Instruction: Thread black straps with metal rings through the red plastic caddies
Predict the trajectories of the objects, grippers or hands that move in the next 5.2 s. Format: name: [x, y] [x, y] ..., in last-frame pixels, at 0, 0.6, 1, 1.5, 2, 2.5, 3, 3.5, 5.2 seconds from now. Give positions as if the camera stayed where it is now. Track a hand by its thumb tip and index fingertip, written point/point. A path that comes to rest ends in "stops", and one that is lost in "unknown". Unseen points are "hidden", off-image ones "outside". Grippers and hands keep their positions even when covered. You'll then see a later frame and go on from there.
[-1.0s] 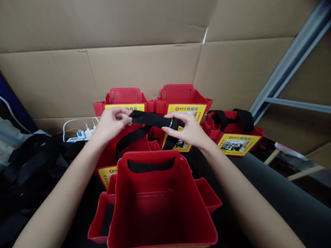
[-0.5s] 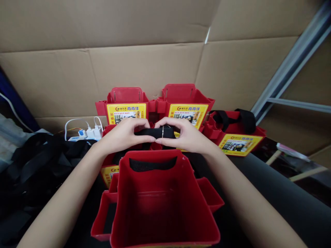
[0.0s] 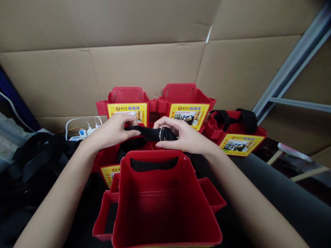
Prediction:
red plastic caddy with yellow label: [160, 203] [160, 203] [160, 203] [160, 203] [160, 203] [160, 203] [160, 203] [160, 203] [159, 212]
black strap with metal rings: [154, 134] [154, 132] [153, 132] [160, 94] [169, 134] [157, 192] [146, 187] hidden [157, 190]
left hand: [141, 134]/[137, 130] [151, 131]/[146, 133] [140, 131]/[135, 133] [125, 106]/[121, 110] [160, 138]/[161, 135] unknown
right hand: [158, 143]/[157, 132] [161, 133]/[157, 127] [169, 132]/[168, 130] [207, 100]/[205, 105] [173, 144]/[163, 138] [167, 206]/[167, 197] unknown

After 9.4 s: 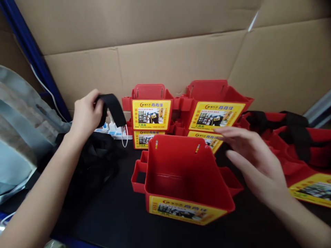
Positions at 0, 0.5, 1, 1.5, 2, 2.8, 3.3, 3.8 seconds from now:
black strap with metal rings: [111, 107] [183, 114] [225, 104] [180, 123] [217, 92] [207, 119] [223, 148] [229, 149]
left hand: [106, 101]/[109, 102] [158, 130]/[148, 132] [110, 106]/[110, 114] [171, 124]/[181, 117] [133, 113]/[135, 114] [166, 126]/[165, 124] [109, 158]/[119, 156] [109, 147]/[110, 131]
right hand: [222, 152]/[218, 135] [205, 108]/[205, 119] outside [177, 132]/[176, 128] [319, 75]/outside [216, 113]/[221, 116] [203, 137]/[207, 136] [203, 126]/[203, 136]

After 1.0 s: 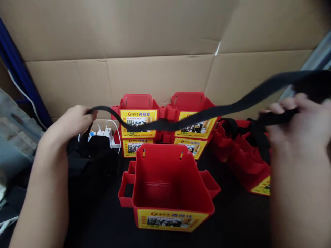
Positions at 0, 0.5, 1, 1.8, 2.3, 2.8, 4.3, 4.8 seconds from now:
red plastic caddy with yellow label: [169, 187] [169, 187] [169, 187] [169, 187] [169, 187] [169, 187] [157, 187] [157, 188]
black strap with metal rings: [199, 116] [164, 132] [192, 106] [188, 128] [203, 154] [207, 155] [194, 160] [195, 162]
left hand: [98, 116]/[97, 123] [156, 134]/[164, 127] [121, 123]/[123, 124] [153, 135]/[152, 133] [95, 170]/[107, 166] [95, 157]/[98, 141] [160, 154]/[164, 150] [159, 154]/[164, 150]
right hand: [269, 95]/[288, 102] [161, 141]/[161, 137] [261, 96]/[276, 109] [195, 122]/[200, 125] [186, 144]/[190, 143] [185, 134]/[185, 143] [176, 150]/[177, 139] [178, 155]/[177, 144]

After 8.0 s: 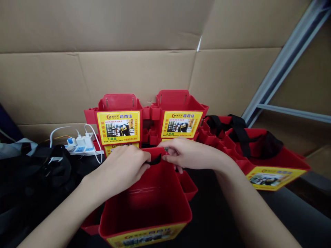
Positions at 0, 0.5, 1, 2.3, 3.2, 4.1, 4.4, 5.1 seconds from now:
red plastic caddy with yellow label: [145, 201] [148, 195] [147, 201] [139, 206] [135, 210] [135, 210] [135, 210] [145, 202]
black strap with metal rings: [155, 155] [142, 165] [125, 177] [137, 180] [114, 192] [122, 201] [122, 173] [120, 173]
right hand: [165, 158]/[164, 161] [166, 155]/[159, 150] [159, 157]/[162, 159] [158, 164]/[166, 165] [130, 173]/[124, 136] [138, 157]/[137, 157] [152, 138]/[156, 131] [152, 150]/[149, 149]

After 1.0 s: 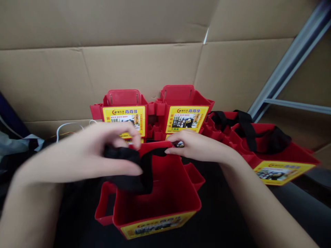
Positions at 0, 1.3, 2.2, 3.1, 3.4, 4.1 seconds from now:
red plastic caddy with yellow label: [154, 193] [147, 197] [147, 198] [147, 198] [147, 198] [153, 193]
black strap with metal rings: [133, 169] [145, 172] [125, 182] [133, 190] [132, 164] [130, 164]
left hand: [138, 156]/[135, 137] [148, 163]/[141, 168] [139, 106]/[147, 129] [170, 131]/[175, 147] [156, 150]/[154, 149] [134, 122]/[131, 132]
right hand: [166, 150]/[168, 153] [165, 157]/[173, 158] [140, 164]/[133, 128] [148, 148]/[146, 148] [161, 130]/[165, 123] [159, 143]/[155, 143]

